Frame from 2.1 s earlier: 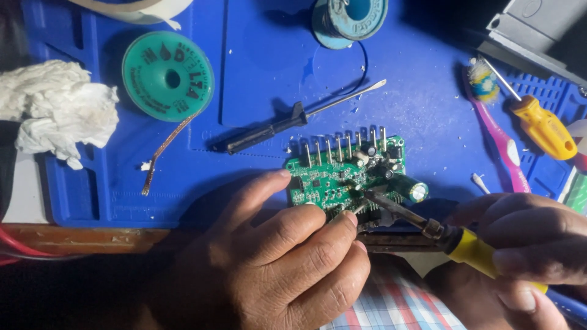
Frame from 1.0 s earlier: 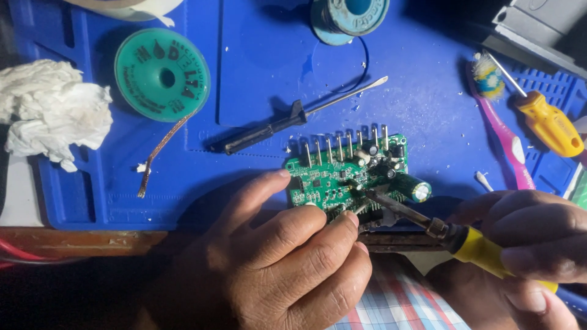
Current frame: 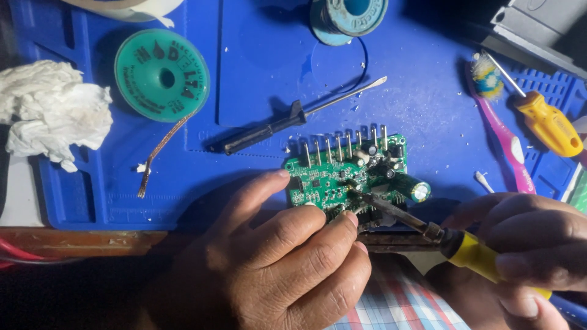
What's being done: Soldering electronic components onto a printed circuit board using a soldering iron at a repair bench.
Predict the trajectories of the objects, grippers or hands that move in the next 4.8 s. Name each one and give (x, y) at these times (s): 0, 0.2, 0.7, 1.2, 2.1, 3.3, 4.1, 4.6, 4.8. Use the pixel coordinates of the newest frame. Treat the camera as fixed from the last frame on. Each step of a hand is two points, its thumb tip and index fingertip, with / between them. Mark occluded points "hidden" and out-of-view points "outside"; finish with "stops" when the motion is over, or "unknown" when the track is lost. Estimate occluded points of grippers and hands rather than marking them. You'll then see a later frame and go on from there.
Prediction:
right hand: (511, 288)/(501, 281) (509, 286)/(502, 280) (500, 288)/(495, 284) (517, 289)/(505, 278) (515, 288)/(504, 280) (519, 288)/(510, 273) (514, 291)/(505, 279) stops

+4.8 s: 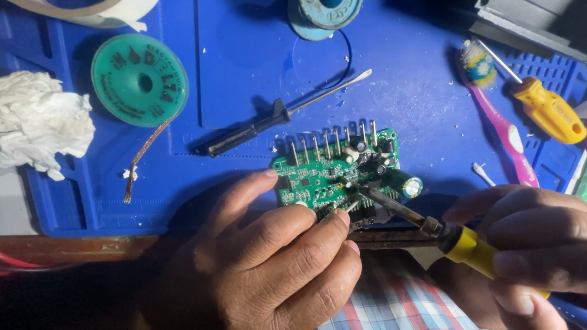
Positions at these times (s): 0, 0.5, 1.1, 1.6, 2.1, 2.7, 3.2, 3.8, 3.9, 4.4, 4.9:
right hand: (508, 284)/(502, 275) (506, 281)/(503, 275) (503, 273)/(494, 271) (509, 282)/(500, 268) (507, 280)/(499, 268) (507, 281)/(500, 267) (509, 282)/(501, 268) (506, 280)/(498, 272) (503, 280)/(496, 272) (505, 284)/(498, 272) (506, 286)/(499, 273)

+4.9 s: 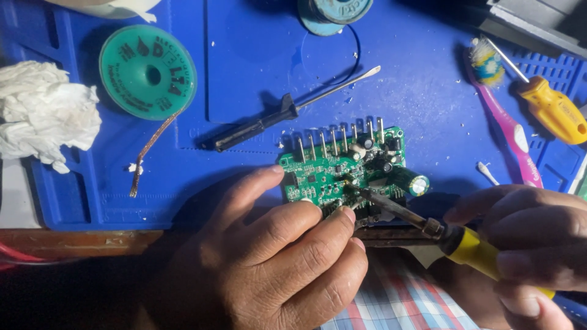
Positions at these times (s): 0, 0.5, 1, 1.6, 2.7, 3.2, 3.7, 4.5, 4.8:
yellow-handled soldering iron: (453, 240) (453, 236) (457, 231) (459, 230) (458, 237) (457, 235) (459, 234) (452, 244) (452, 243)
right hand: (510, 285)/(503, 272) (512, 282)/(504, 273) (535, 281)/(507, 256) (537, 276)/(512, 258) (531, 284)/(512, 263) (527, 288)/(507, 267) (529, 286)/(513, 266) (501, 290)/(504, 275) (501, 293)/(506, 272)

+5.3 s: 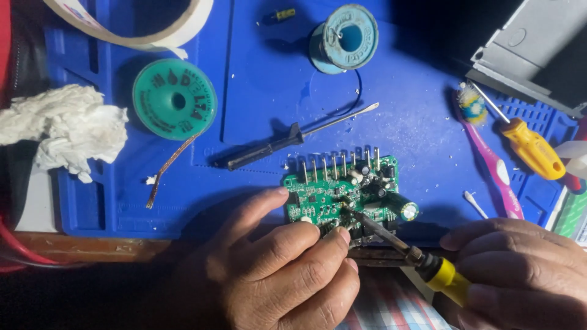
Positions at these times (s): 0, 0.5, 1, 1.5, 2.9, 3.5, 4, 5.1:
left hand: (335, 264)/(348, 266) (328, 264)/(348, 259) (332, 261)/(345, 263) (336, 266)/(345, 264) (344, 274)/(345, 268) (334, 264)/(344, 265) (333, 261)/(345, 263) (332, 258)/(343, 263)
right hand: (443, 310)/(463, 299) (454, 309)/(473, 294) (458, 311)/(474, 294) (460, 307)/(465, 296) (459, 313)/(470, 296) (462, 315)/(475, 295) stops

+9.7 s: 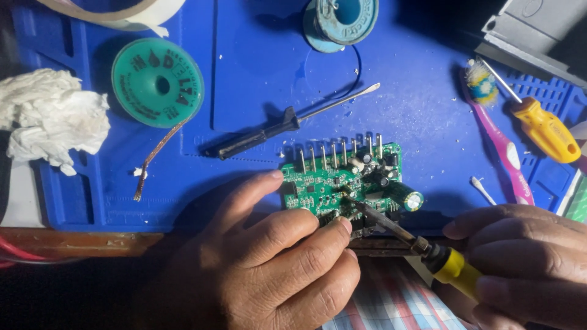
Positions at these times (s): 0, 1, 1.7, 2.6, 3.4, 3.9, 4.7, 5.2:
right hand: (469, 316)/(484, 290) (485, 317)/(491, 287) (481, 311)/(488, 285) (475, 313)/(486, 288) (477, 320)/(489, 291) (468, 311)/(483, 290) (479, 321)/(486, 290) (469, 317)/(481, 292)

